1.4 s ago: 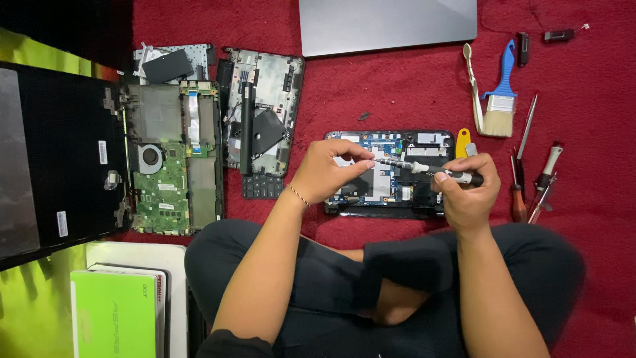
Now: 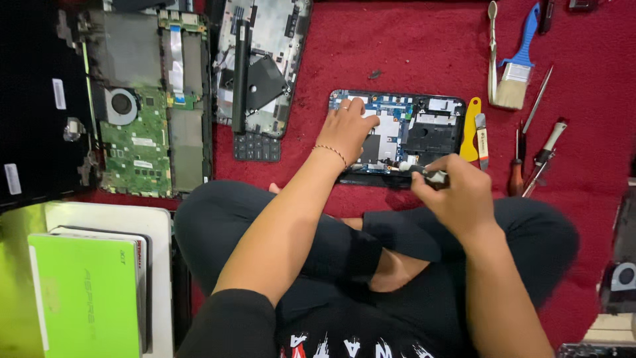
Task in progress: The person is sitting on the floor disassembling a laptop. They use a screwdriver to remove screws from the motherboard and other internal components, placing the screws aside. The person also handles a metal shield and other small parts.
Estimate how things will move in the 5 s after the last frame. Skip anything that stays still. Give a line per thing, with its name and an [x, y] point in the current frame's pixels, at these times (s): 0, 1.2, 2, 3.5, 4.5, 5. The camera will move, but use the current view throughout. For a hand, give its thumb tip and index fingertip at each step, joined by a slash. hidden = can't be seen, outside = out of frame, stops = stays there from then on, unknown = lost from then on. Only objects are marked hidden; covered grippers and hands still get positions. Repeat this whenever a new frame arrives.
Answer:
black and silver precision screwdriver: [421, 172] [408, 173] [389, 168] stops
left hand: [359, 147]/[373, 127] [356, 132]/[373, 129] [360, 126]/[373, 128] stops
right hand: [421, 173]/[434, 170] [405, 175]/[414, 169] [384, 171]/[402, 167] [384, 172]/[402, 162] [388, 172]/[403, 161] [390, 168]/[405, 163]

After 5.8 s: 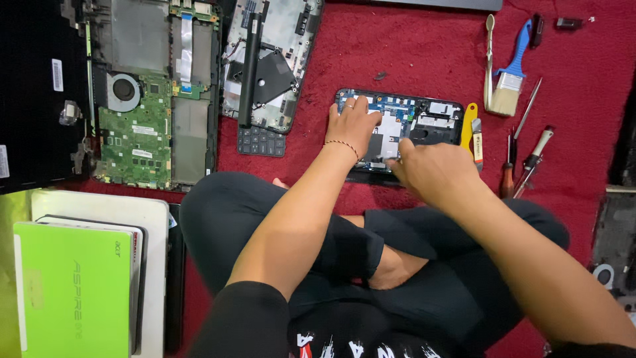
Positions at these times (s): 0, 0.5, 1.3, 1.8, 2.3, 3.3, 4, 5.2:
black and silver precision screwdriver: [395, 160] [395, 160] [415, 152] [367, 71] [386, 68] [467, 121] stops
left hand: [365, 126]/[378, 126] [364, 126]/[378, 126] [368, 121]/[378, 123] [377, 138]/[374, 117] [384, 122]/[378, 109] [425, 93]/[435, 75] [420, 90]/[431, 76] [427, 96]/[432, 83]
right hand: [396, 163]/[409, 158] [396, 164]/[407, 154] [414, 158]/[422, 146] [363, 81]/[371, 68] [389, 77]/[399, 68] [484, 129]/[487, 126] [481, 132]/[486, 129] [482, 134]/[489, 131]

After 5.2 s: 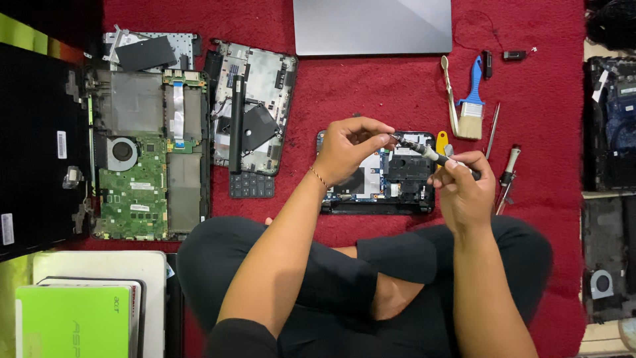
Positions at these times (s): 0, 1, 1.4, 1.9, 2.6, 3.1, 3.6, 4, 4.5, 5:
black and silver precision screwdriver: [435, 156] [437, 158] [421, 158] [396, 164] [393, 164] [391, 163] [378, 163] [371, 163] [370, 159] [370, 151]
left hand: [390, 139]/[393, 127] [384, 144]/[387, 132] [343, 159]/[338, 120] [338, 162]/[330, 119] [337, 161]/[332, 121] [337, 161]/[332, 122] [337, 162]/[334, 123] [362, 172]/[364, 124] [381, 166]/[384, 144] [379, 164]/[385, 125]
right hand: [448, 165]/[453, 161] [451, 167]/[458, 162] [423, 161]/[436, 153] [392, 167]/[400, 159] [389, 166]/[396, 159] [387, 166]/[394, 159] [378, 167]/[391, 158] [376, 165]/[386, 152] [376, 158]/[388, 145] [373, 158]/[385, 146]

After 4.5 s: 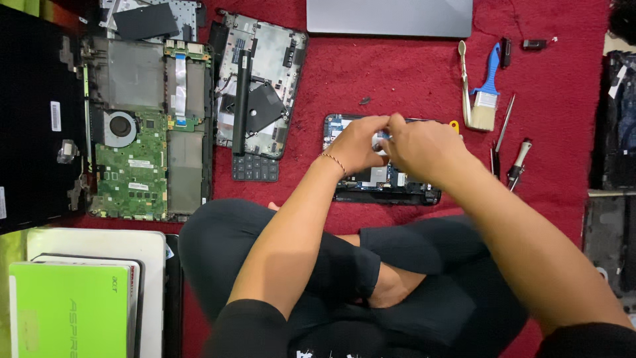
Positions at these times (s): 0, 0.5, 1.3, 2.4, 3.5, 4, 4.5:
black and silver precision screwdriver: [382, 145] [382, 137] [380, 149] [441, 165] [446, 168] [455, 162] [450, 166]
left hand: [391, 154]/[396, 130] [389, 151]/[399, 110] [306, 110]/[308, 99] [344, 113]/[351, 115] [397, 148]/[398, 154] [396, 151]/[398, 141] [404, 156]/[408, 148]
right hand: [388, 144]/[401, 132] [386, 144]/[398, 133] [383, 150]/[393, 141] [447, 169]/[460, 164] [453, 167]/[469, 165] [464, 164]/[477, 163] [456, 167]/[471, 165]

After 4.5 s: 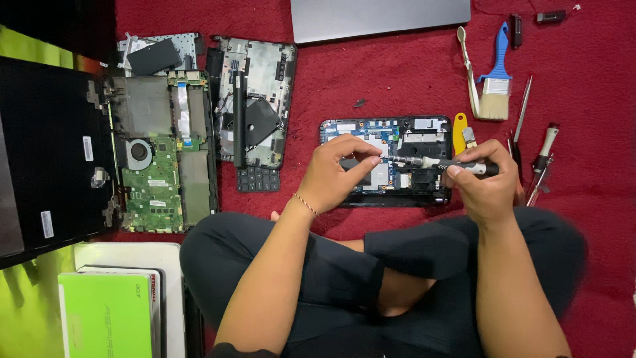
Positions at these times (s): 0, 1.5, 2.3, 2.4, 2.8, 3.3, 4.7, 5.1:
black and silver precision screwdriver: [440, 164] [363, 140] [362, 140] [362, 142] [360, 142] [345, 147] [330, 144] [336, 145]
left hand: [377, 160]/[380, 151] [325, 154]/[326, 154] [327, 154]/[327, 153] [326, 154]/[327, 153] [325, 154]/[326, 153] [325, 153]/[323, 151] [333, 147]/[327, 106] [300, 125]/[298, 114]
right hand: [445, 165]/[463, 161] [367, 146]/[372, 137] [367, 144]/[374, 135] [367, 145]/[372, 137] [366, 148]/[370, 139] [349, 153]/[351, 143] [334, 145]/[343, 128] [340, 146]/[343, 133]

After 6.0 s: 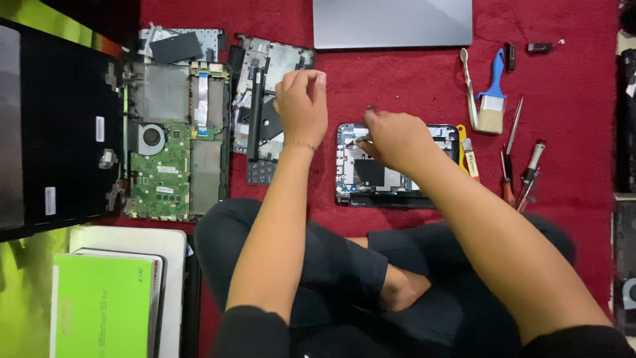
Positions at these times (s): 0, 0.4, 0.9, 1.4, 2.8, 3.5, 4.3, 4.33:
black and silver precision screwdriver: [366, 144] [417, 174] [432, 172] [435, 173] [401, 179] [395, 184] [387, 185] [386, 186]
left hand: [324, 82]/[323, 85] [354, 162]/[355, 153] [379, 165]/[379, 154] [382, 165]/[383, 154] [347, 188]/[358, 176] [349, 191]/[360, 184] stops
right hand: [365, 144]/[373, 130] [421, 177]/[433, 169] [439, 176]/[452, 172] [440, 175]/[456, 172] [402, 181]/[410, 176] [397, 186]/[404, 181] [389, 191]/[395, 183] [388, 190]/[395, 184]

